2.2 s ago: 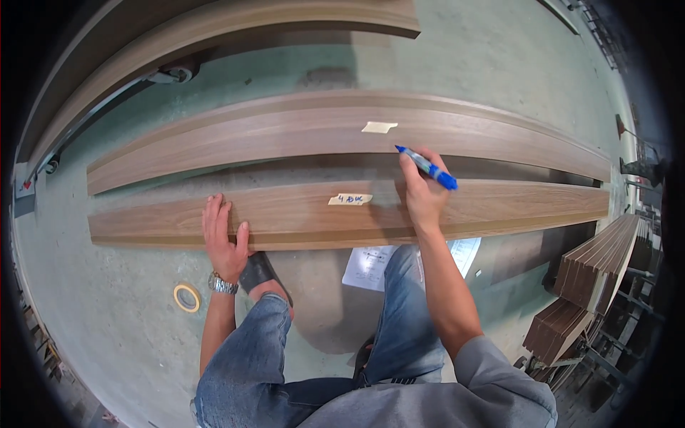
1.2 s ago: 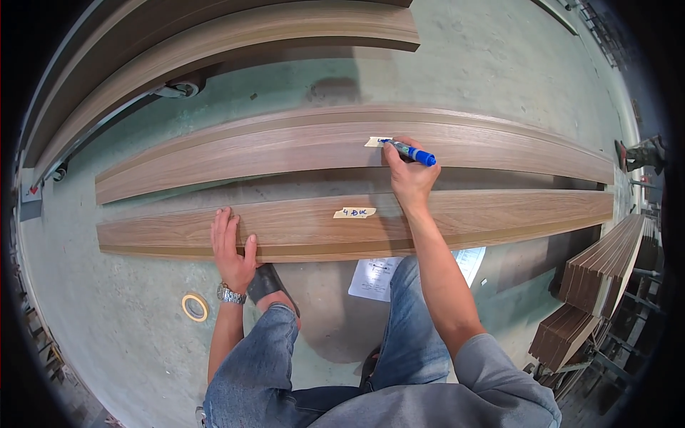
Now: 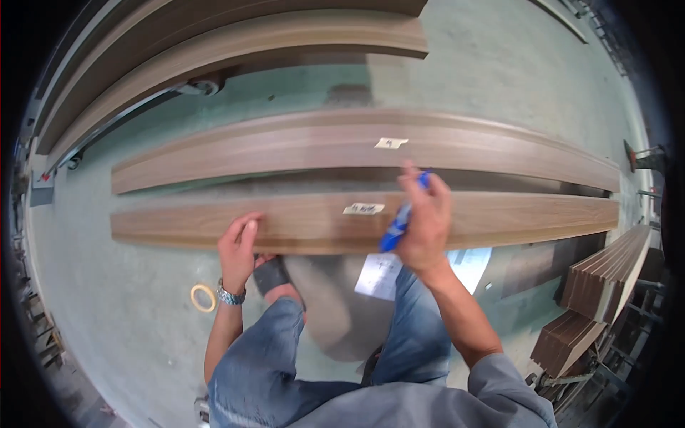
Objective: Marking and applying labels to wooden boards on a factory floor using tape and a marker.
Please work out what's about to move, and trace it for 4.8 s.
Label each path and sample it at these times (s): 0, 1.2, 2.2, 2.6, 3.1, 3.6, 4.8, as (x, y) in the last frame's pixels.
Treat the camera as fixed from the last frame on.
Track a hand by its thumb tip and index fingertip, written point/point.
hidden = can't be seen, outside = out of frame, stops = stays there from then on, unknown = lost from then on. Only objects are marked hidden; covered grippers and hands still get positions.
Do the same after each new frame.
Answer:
blue marker: (402, 216) hidden hidden hidden hidden hidden (355, 329)
long wooden board with tape label: (362, 221) (412, 205) (565, 232) (582, 233) (603, 240) (604, 238) (610, 245)
long wooden board with tape label and pale underside: (366, 139) (366, 139) (366, 139) (366, 139) (366, 139) (366, 139) (377, 150)
left hand: (252, 231)/(251, 220) (227, 182)/(220, 174) (512, 212)/(478, 210) (357, 254)/(332, 245) (516, 237)/(487, 227) (526, 201)/(528, 179) (305, 97)/(289, 115)
right hand: (393, 203)/(395, 174) (423, 223)/(417, 213) (406, 284)/(407, 254) (503, 262)/(496, 240) (522, 286)/(517, 266) (538, 258)/(527, 247) (468, 174)/(458, 168)

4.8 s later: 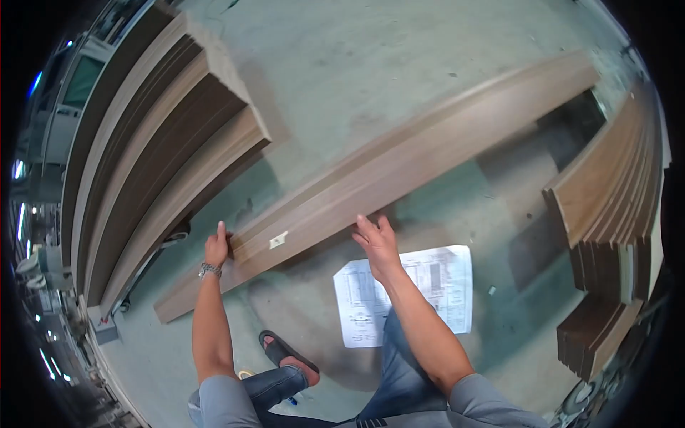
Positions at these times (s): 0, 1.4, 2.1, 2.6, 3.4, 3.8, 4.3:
long wooden board with tape label and pale underside: (326, 205) (499, 220) (539, 204) (519, 189) (518, 204) (525, 201) (556, 181)
left hand: (217, 229)/(222, 243) (219, 423)/(221, 412) (270, 401)/(251, 387) (399, 288)/(351, 299) (213, 310)/(232, 306) (185, 362)/(214, 352) (333, 275)/(344, 269)
right hand: (355, 219)/(357, 210) (508, 241)/(498, 243) (550, 161)/(554, 140) (428, 253)/(401, 234) (501, 267)/(485, 244) (512, 266)/(498, 239) (496, 280)/(485, 266)

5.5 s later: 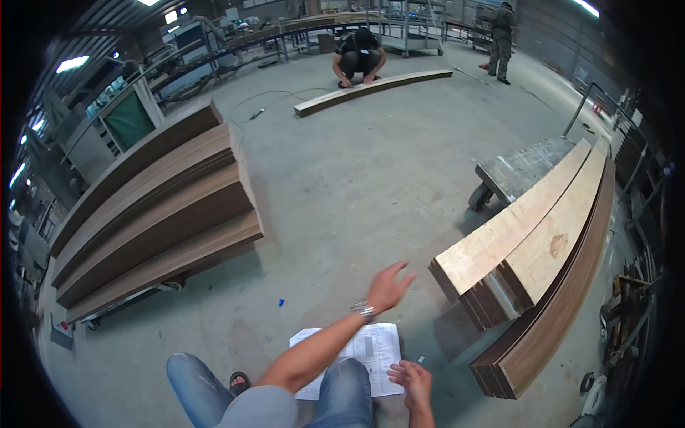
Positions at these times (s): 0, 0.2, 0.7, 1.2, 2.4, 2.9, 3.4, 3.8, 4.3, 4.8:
left hand: (410, 276)/(404, 266) (272, 317)/(269, 310) (203, 363)/(199, 350) (230, 396)/(229, 379) (92, 371)/(100, 378) (93, 404)/(103, 411) unknown
right hand: (406, 364)/(400, 366) (400, 355)/(396, 364) (309, 382)/(310, 365) (331, 412)/(336, 395) (172, 318)/(181, 327) (116, 233)/(120, 236) (63, 252)/(75, 260) (41, 259)/(51, 268) (52, 249)/(56, 250) (72, 307)/(78, 309)

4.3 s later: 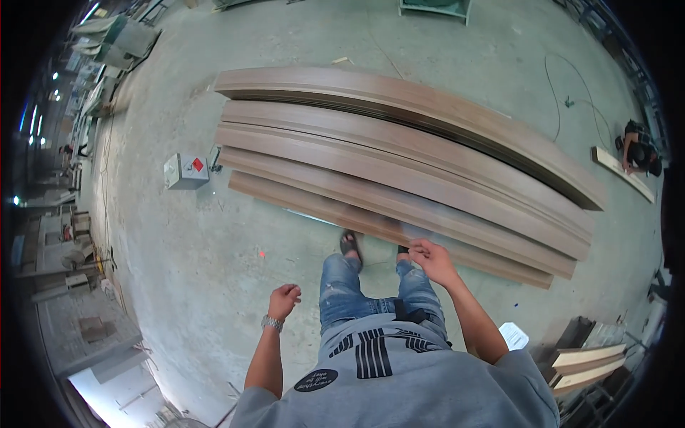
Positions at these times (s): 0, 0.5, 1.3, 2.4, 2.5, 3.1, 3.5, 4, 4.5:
long brown wooden board: (375, 223) (375, 223) (366, 232) (439, 312) (440, 317) (468, 359) (507, 345) (520, 333) (504, 326)
left hand: (296, 288)/(297, 289) (315, 207)/(315, 212) (296, 209)/(301, 216) (294, 260)/(289, 253) (305, 269)/(295, 255) (354, 326)/(338, 325) (423, 327)/(411, 323) (476, 317)/(468, 310) (470, 315)/(461, 306)
right hand: (414, 256)/(414, 248) (403, 301)/(406, 298) (423, 251)/(418, 250) (426, 312)/(420, 304) (428, 321)/(421, 312) (456, 360)/(451, 346) (503, 349)/(498, 338) (531, 339)/(526, 331) (518, 333)/(511, 328)

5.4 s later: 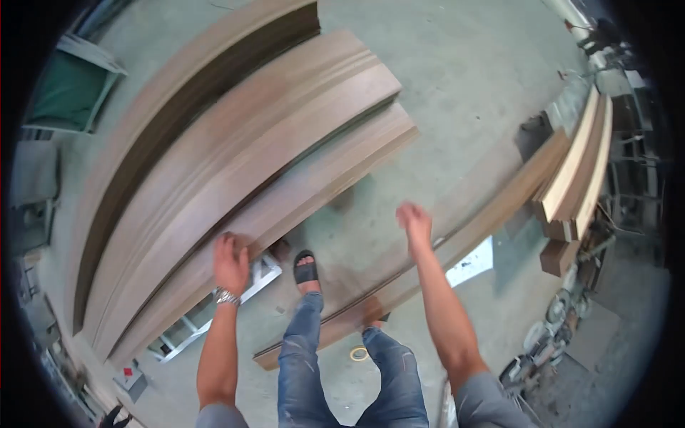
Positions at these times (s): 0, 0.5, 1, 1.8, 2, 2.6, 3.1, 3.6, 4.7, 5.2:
long brown wooden board: (273, 219) (280, 215) (281, 215) (338, 232) (339, 211) (288, 216) (284, 207) stops
long brown wooden board: (246, 182) (246, 182) (246, 182) (246, 182) (246, 182) (246, 182) (263, 170) (281, 188) (400, 229) (468, 211)
left hand: (248, 249)/(236, 236) (256, 262)/(237, 240) (237, 257)/(214, 237) (225, 283)/(214, 289) (237, 267)/(222, 274) (233, 297)/(218, 274) (206, 261)/(193, 242) (213, 264)/(197, 216) (218, 308)/(211, 303) (374, 260)/(340, 275)
right hand: (406, 207)/(406, 204) (433, 139)/(441, 134) (286, 233)/(286, 230) (359, 242)/(355, 243) (377, 213)/(370, 220) (310, 230)/(312, 241) (401, 79)/(420, 69) (417, 133)/(430, 126) (473, 208)/(458, 211) (464, 241)/(450, 241)

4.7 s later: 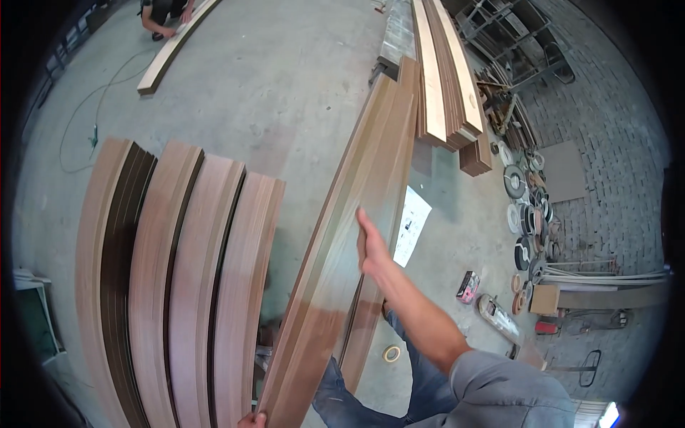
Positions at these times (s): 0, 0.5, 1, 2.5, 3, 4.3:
long brown wooden board: (326, 267) (375, 201) (376, 176) (366, 224) (357, 252) (357, 252)
left hand: (264, 417)/(258, 417) (327, 304)/(316, 331) (346, 221)/(335, 248) (361, 230)/(344, 230) (428, 293)/(422, 295) (395, 346)/(393, 351)
right hand: (363, 210)/(358, 215) (379, 236)/(372, 240) (380, 176)/(376, 186) (430, 257)/(424, 256) (464, 314)/(459, 310) (410, 247)/(410, 244)

